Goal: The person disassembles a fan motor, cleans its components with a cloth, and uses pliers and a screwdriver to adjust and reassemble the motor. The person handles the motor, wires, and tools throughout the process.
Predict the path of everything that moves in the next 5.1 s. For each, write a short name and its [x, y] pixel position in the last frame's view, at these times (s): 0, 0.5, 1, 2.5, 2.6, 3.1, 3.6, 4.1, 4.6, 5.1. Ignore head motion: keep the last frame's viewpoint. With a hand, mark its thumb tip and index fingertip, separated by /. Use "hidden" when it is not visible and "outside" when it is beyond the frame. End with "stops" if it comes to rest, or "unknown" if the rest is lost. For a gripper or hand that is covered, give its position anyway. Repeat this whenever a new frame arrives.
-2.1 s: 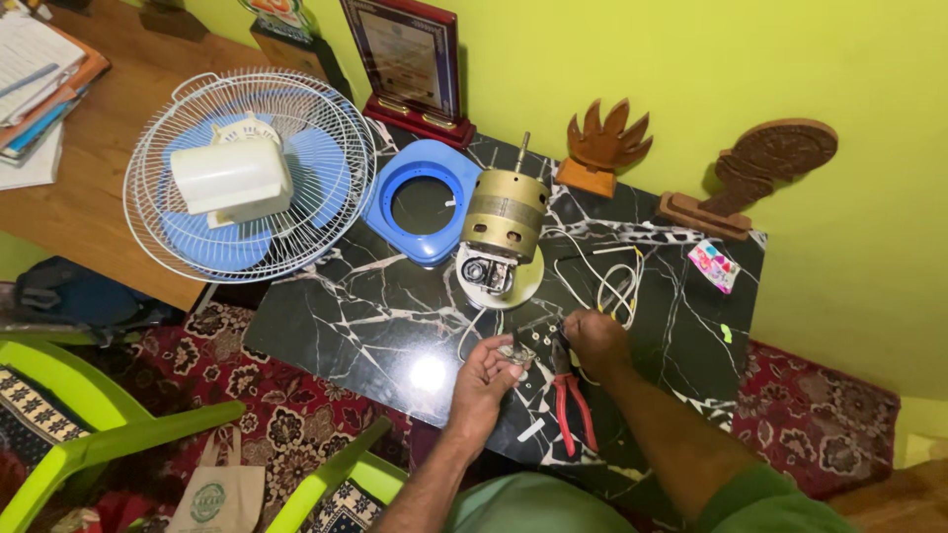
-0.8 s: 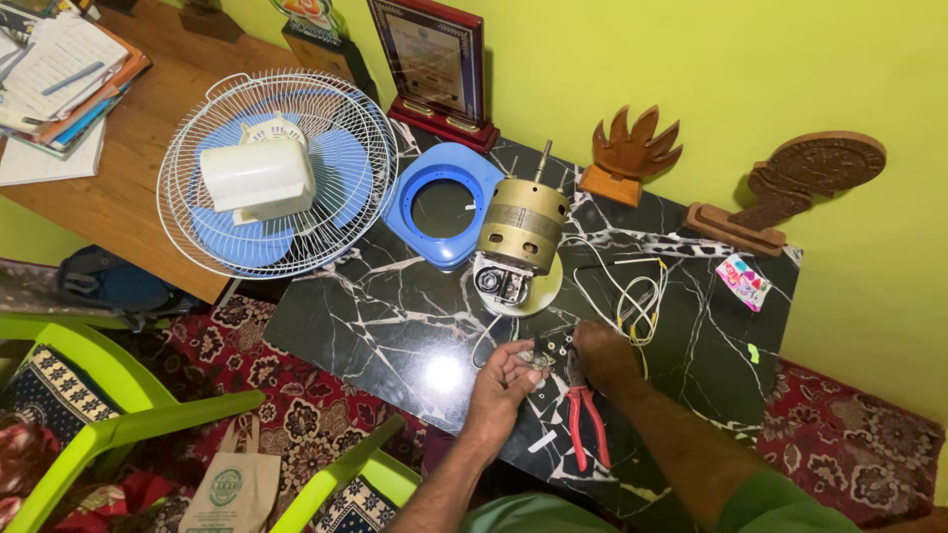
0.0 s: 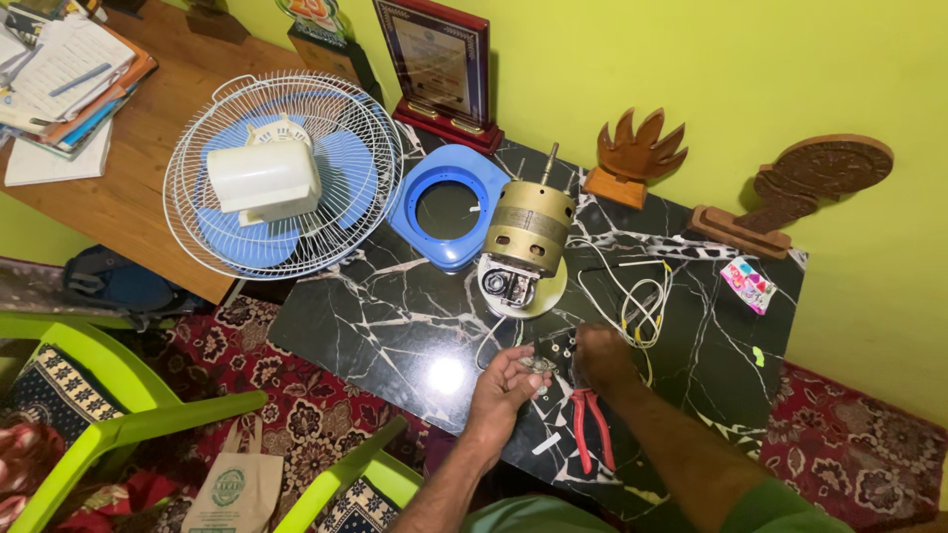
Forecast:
purple cloth: hidden [598, 338] [599, 406] [592, 375] [587, 369] [569, 378] [632, 377] [608, 416] hidden hidden
red-handled pliers: [585, 406] [585, 406] [585, 406] [585, 406] [585, 406] [585, 406] [585, 406] [585, 406] [587, 400] [656, 377]
small metal gearbox cover: [538, 366] [531, 367] [541, 388] [540, 344] [537, 337] [516, 359] [500, 370] [473, 371] [504, 375] [523, 375]
left hand: [539, 377]/[535, 351] [534, 379]/[531, 352] [546, 410]/[537, 372] [536, 368]/[538, 325] [533, 363]/[535, 321] [528, 377]/[523, 339] [523, 374]/[516, 355] [488, 371]/[483, 357] [524, 378]/[520, 364] [543, 380]/[538, 366]
right hand: [584, 343]/[585, 342] [577, 343]/[582, 342] [571, 400]/[582, 390] [567, 350]/[571, 336] [562, 342]/[563, 328] [548, 356]/[552, 346] [624, 354]/[622, 343] [603, 389]/[605, 387] [573, 411]/[602, 393] [642, 390]/[673, 376]

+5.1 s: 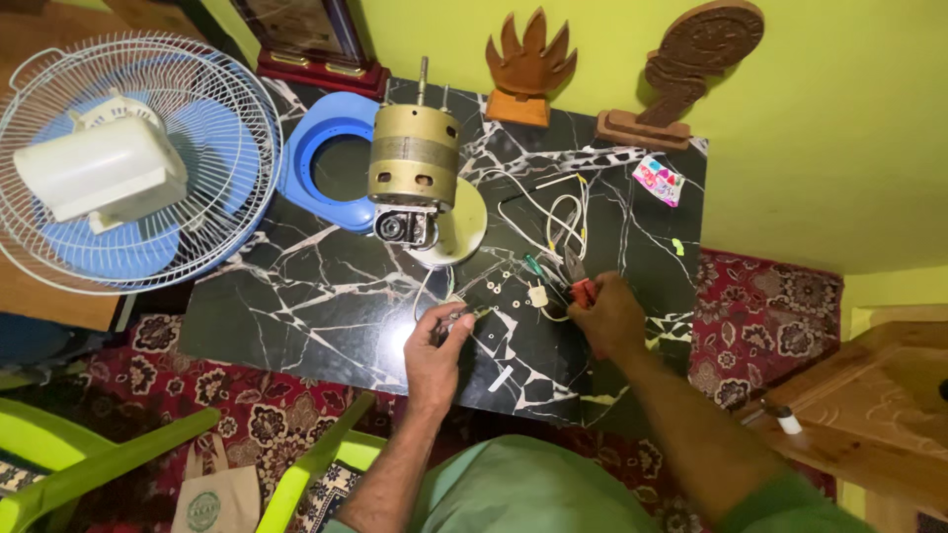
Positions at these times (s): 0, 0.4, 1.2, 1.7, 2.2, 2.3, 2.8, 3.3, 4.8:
purple cloth: hidden hidden [561, 313] [563, 316] [565, 320] [561, 322] [561, 320] [522, 356] [493, 254]
small metal gearbox cover: [450, 321] [481, 307] [467, 311] [471, 315] [470, 320] [470, 320] [458, 337] [468, 329] [415, 319]
left hand: [471, 321]/[464, 308] [501, 308]/[495, 295] [487, 311]/[483, 299] [490, 316]/[484, 306] [487, 323]/[482, 313] [486, 324]/[481, 312] [475, 342]/[469, 329] [480, 339]/[476, 326] [432, 323]/[429, 309]
right hand: [574, 307]/[601, 286] [582, 291]/[596, 270] [556, 309]/[560, 311] [570, 310]/[577, 307] [552, 321]/[564, 308] [548, 324]/[558, 316] [548, 318]/[558, 310] [521, 319]/[508, 317] [480, 243]/[489, 229]

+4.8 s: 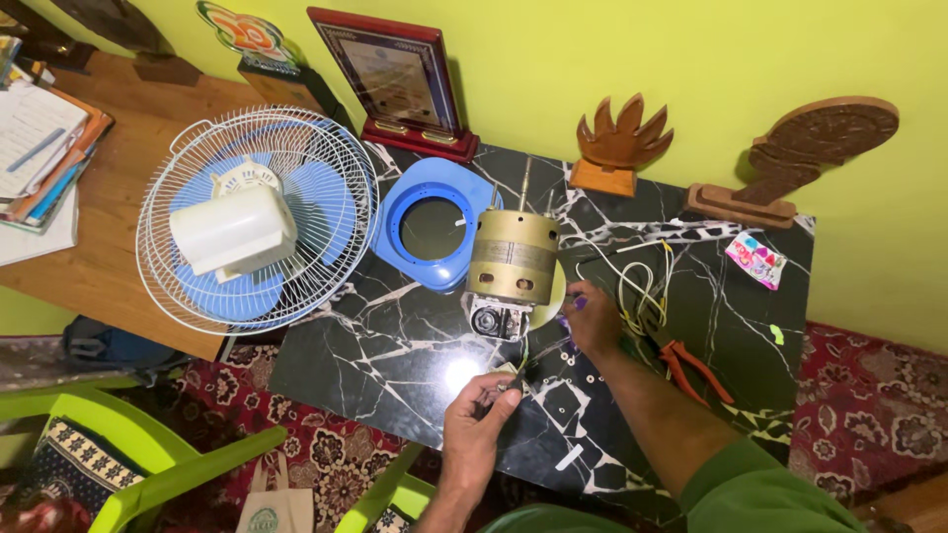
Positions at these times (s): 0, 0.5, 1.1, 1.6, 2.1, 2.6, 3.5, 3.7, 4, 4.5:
brass-coloured fan motor on white stand: [512, 258] [512, 258] [510, 262] [515, 261] [499, 296] [394, 342] [448, 352] [437, 336] [428, 341] [433, 322]
small metal gearbox cover: [501, 389] [506, 381] [455, 357] [434, 367] [395, 375] [393, 410] [424, 399] hidden hidden hidden
left hand: [517, 397]/[514, 381] [521, 391]/[518, 376] [476, 355]/[473, 342] [446, 372]/[443, 358] [406, 384]/[405, 371] [413, 403]/[412, 386] [448, 390]/[451, 378] [452, 389]/[448, 364] [455, 393]/[454, 373] [484, 420]/[484, 408]
right hand: [562, 306]/[571, 292] [559, 306]/[571, 278] [556, 306]/[572, 267] [523, 297]/[523, 274] [506, 309]/[507, 293] [429, 345]/[434, 331] [470, 343]/[466, 344] [461, 343]/[465, 336] [450, 355]/[448, 329] [566, 293]/[570, 296]

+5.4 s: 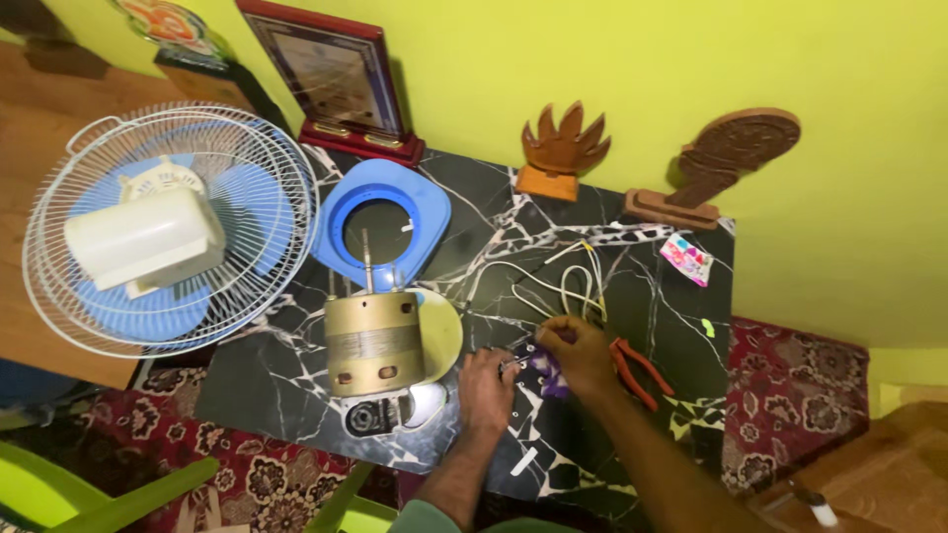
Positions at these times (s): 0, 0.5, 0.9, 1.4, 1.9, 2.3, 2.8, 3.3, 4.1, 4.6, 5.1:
purple cloth: [550, 370] [565, 380] [600, 391] [610, 397] [524, 417] [506, 411] [483, 413] [508, 407] [579, 449] [586, 379] [550, 397]
small metal gearbox cover: [508, 364] [518, 380] [530, 401] [493, 358] [432, 373] [427, 387] [437, 376] [446, 367] [523, 396] [503, 377] [490, 371]
left hand: [516, 367]/[510, 357] [516, 359]/[487, 341] [546, 408]/[543, 384] [499, 373]/[504, 345] [432, 387]/[435, 361] [431, 400]/[426, 379] [405, 400]/[388, 392] [450, 379]/[450, 350] [537, 405]/[539, 382] [504, 372]/[506, 352] [506, 379]/[487, 363]
right hand: [542, 336]/[540, 335] [554, 348]/[555, 344] [584, 360]/[590, 337] [544, 378]/[596, 325] [482, 391]/[490, 354] [477, 378]/[482, 361] [455, 374]/[453, 359] [499, 353]/[492, 341] [557, 388]/[544, 399] [580, 346]/[575, 347] [544, 368]/[540, 373]

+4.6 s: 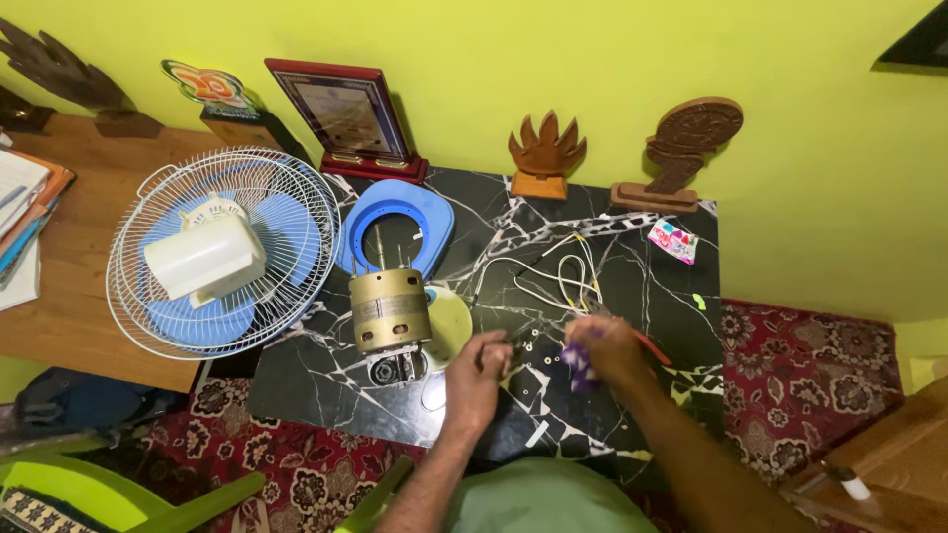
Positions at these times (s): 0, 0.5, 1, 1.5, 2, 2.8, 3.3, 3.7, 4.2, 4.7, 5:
purple cloth: [579, 360] [555, 385] [552, 390] [550, 388] [550, 400] [486, 362] [460, 379] [467, 371] [418, 360] [432, 369] [440, 373]
small metal gearbox cover: [501, 357] [495, 359] [500, 354] [519, 337] [536, 343] [446, 342] [407, 366] [418, 369] [384, 365] [370, 376] [378, 373]
left hand: [501, 352]/[503, 335] [510, 366]/[492, 352] [504, 360]/[495, 353] [516, 360]/[514, 347] [525, 370]/[531, 352] [341, 383]/[353, 365] [344, 388]/[342, 354] [384, 397]/[329, 354] [395, 399]/[349, 358] [393, 399]/[355, 362] [383, 397]/[370, 352]
right hand: [572, 330]/[568, 332] [548, 359]/[545, 364] [544, 358]/[541, 356] [553, 340]/[533, 354] [538, 363]/[527, 346] [458, 361]/[454, 349] [430, 374]/[427, 353] [432, 382]/[439, 364] [389, 370]/[406, 354] [368, 380]/[404, 367] [364, 380]/[403, 368]

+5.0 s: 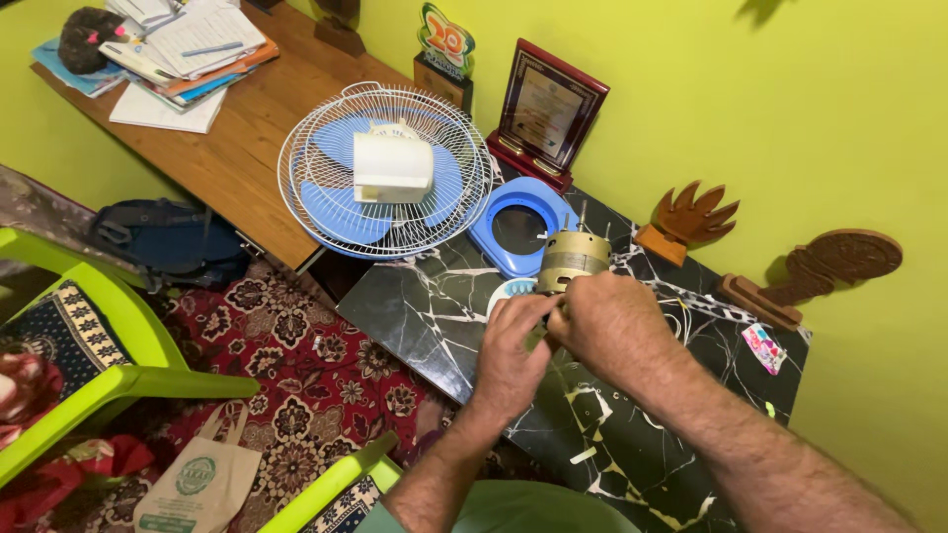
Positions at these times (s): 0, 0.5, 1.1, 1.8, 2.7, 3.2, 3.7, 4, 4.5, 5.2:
brass-coloured fan motor on white stand: [573, 264] [573, 264] [573, 264] [573, 264] [570, 261] [587, 245] [618, 230] [619, 245] [619, 249] [611, 244]
purple cloth: [622, 335] [626, 348] [600, 361] [591, 360] [599, 361] [599, 327] [611, 311] [645, 304] [588, 278] [624, 227]
small metal gearbox cover: [567, 310] [570, 313] [565, 313] [557, 315] [555, 309] [580, 301] [598, 283] [590, 292] stops
left hand: [543, 336]/[558, 292] [557, 333]/[564, 297] [550, 320]/[553, 293] [538, 318]/[541, 300] [541, 294]/[531, 280] [574, 283]/[584, 277] [595, 262]/[605, 261] [591, 270]/[603, 262] stops
right hand: [553, 311]/[587, 317] [598, 324]/[594, 307] [586, 322]/[584, 320] [575, 317]/[576, 328] [598, 304]/[592, 290] [608, 259]/[586, 264] [640, 255]/[618, 258] [691, 266]/[678, 261] [585, 274]/[587, 255] [631, 231]/[614, 219]

